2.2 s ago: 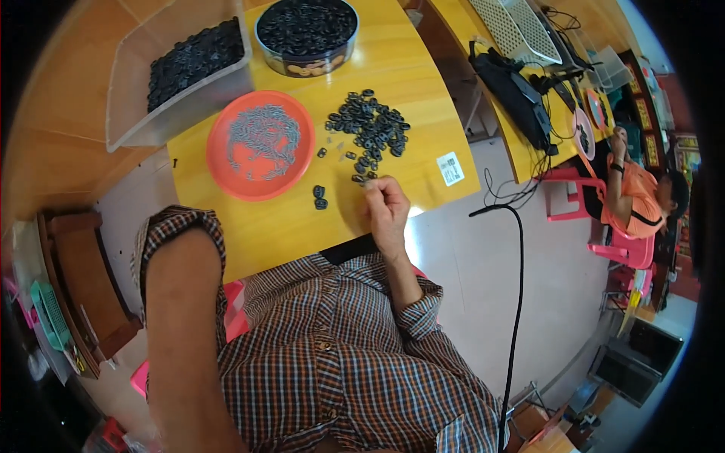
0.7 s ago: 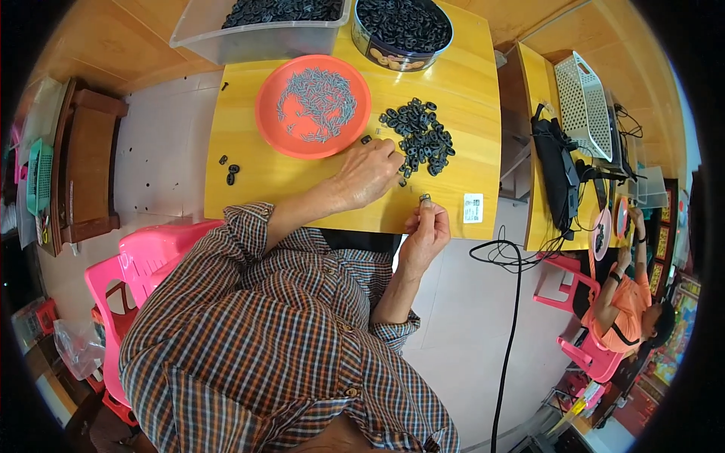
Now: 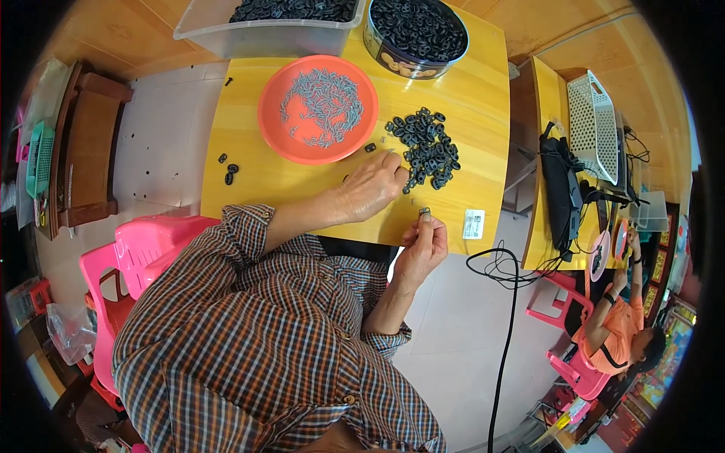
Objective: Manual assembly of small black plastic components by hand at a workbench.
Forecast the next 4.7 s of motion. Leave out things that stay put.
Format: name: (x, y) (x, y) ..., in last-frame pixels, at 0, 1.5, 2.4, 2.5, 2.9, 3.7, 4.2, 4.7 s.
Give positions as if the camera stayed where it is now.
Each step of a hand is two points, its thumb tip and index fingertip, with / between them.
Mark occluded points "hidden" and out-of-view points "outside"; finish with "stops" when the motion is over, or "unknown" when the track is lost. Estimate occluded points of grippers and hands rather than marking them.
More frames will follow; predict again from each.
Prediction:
left hand: (391, 185)/(396, 176) (404, 176)/(410, 172) (406, 188)/(421, 179) (406, 189)/(419, 179) (406, 193)/(420, 181) (409, 184)/(418, 180) (407, 186)/(421, 179) (405, 190)/(422, 179)

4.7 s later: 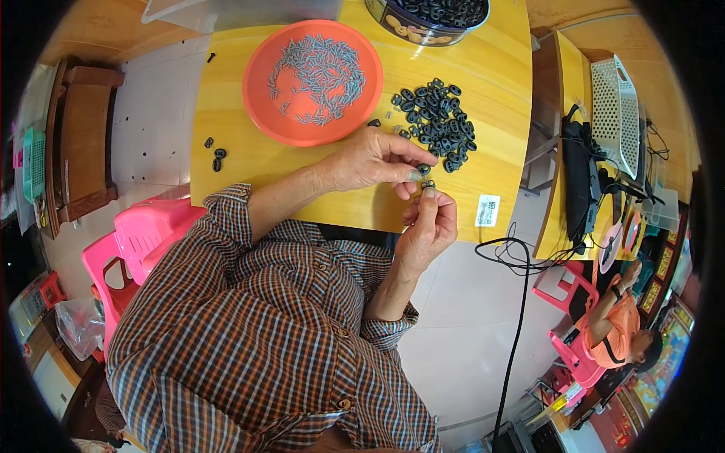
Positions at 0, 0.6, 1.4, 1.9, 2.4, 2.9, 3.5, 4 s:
black oval plastic shell: (424, 169) (424, 168) (423, 169) (422, 172) (422, 175) (422, 177) (419, 179) (417, 183)

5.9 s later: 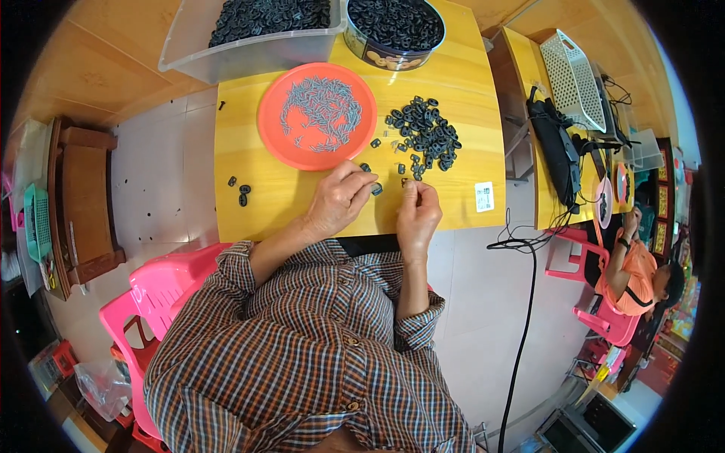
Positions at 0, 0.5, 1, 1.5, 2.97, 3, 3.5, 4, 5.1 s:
small black plastic insert: (404, 181) (398, 198) (386, 192) (386, 188) (415, 189) (415, 189) (419, 183) (427, 180) (422, 185)
left hand: (370, 185)/(374, 176) (387, 195)/(390, 195) (379, 186)/(384, 192) (377, 181)/(383, 184) (388, 171)/(392, 164) (388, 171)/(392, 165) (390, 168)/(393, 163) (418, 188)/(419, 189) (411, 180)/(413, 179)
right hand: (411, 185)/(411, 186) (404, 199)/(398, 208) (397, 202)/(397, 190) (398, 193)/(396, 197) (419, 192)/(414, 197) (419, 191)/(413, 197) (423, 187)/(418, 190) (431, 184)/(425, 184) (426, 189)/(421, 190)

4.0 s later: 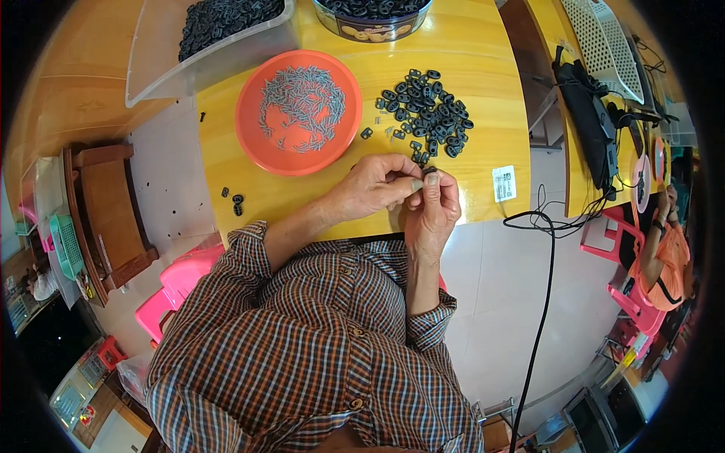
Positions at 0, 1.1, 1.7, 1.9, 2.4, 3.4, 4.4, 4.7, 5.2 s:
small black plastic insert: (429, 171) (424, 179) (418, 180) (417, 180) (417, 178) (412, 183) (412, 180) (416, 178) (434, 179)
left hand: (418, 183)/(421, 184) (409, 174)/(412, 173) (404, 173)/(407, 173) (403, 174)/(406, 175) (399, 172)/(405, 173) (403, 174)/(405, 179) (404, 174)/(406, 178) (393, 168)/(400, 172) (359, 142)/(357, 135)
right hand: (434, 176)/(429, 176) (428, 184)/(423, 184) (423, 184)/(419, 187) (421, 186)/(417, 191) (420, 182)/(414, 191) (417, 185)/(415, 195) (417, 183)/(414, 194) (421, 182)/(417, 193) (439, 183)/(432, 195)

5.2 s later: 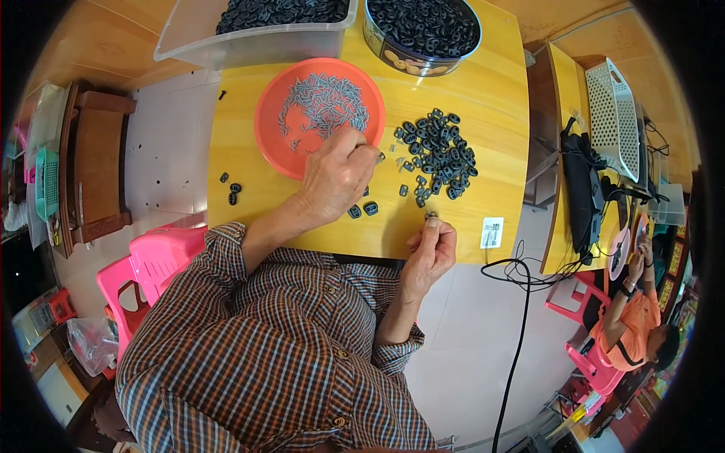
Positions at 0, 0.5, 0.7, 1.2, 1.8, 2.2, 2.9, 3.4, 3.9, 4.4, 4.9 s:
left hand: (373, 163)/(373, 157) (373, 182)/(388, 156) (374, 182)/(389, 159) (400, 188)/(407, 177) (434, 191)/(438, 180) (431, 185)/(433, 178) (421, 204)/(434, 194) (416, 209)/(431, 198) stops
right hand: (436, 219)/(427, 229) (437, 221)/(428, 230) (435, 221)/(426, 230) (434, 220)/(427, 227) (440, 222)/(430, 228) (442, 223)/(434, 228) (447, 225)/(440, 222) (445, 227)/(439, 222) (441, 230)/(437, 224) (438, 225)/(430, 225) (432, 222)/(423, 226)

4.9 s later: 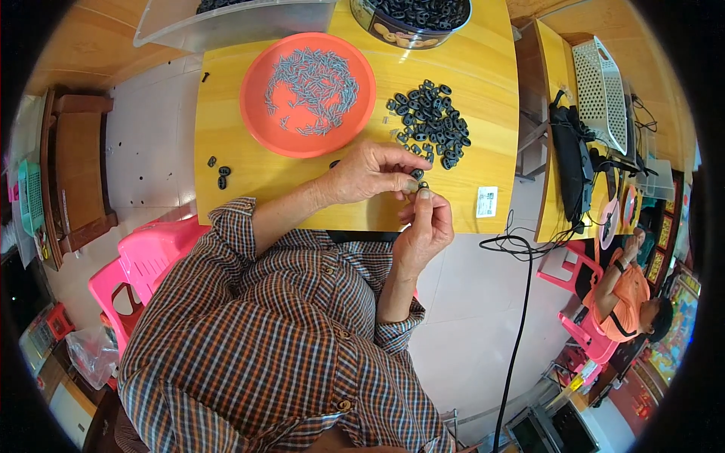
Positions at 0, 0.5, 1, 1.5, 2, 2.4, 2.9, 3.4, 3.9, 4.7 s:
small black plastic insert: (424, 186) (420, 187) (415, 189) (414, 194) (409, 197) (411, 197) hidden hidden hidden hidden
black oval plastic shell: (417, 174) (415, 181) (412, 184) (410, 190) (407, 193) (409, 194) (352, 183) hidden hidden hidden
left hand: (412, 184)/(428, 168) (407, 188)/(425, 176) (402, 190)/(421, 180) (401, 194)/(420, 185) (401, 202)/(418, 193) (401, 206)/(419, 189) (352, 193)/(356, 173) (352, 186)/(357, 168) (388, 164)/(392, 157) (394, 153)/(393, 149)
right hand: (429, 193)/(420, 198) (425, 193)/(418, 197) (421, 195)/(416, 198) (418, 197)/(411, 201) (415, 197)/(408, 205) (422, 198)/(410, 202) (400, 201)/(400, 201) (401, 198)/(401, 199) (402, 194)/(401, 194) (411, 188)/(410, 188)

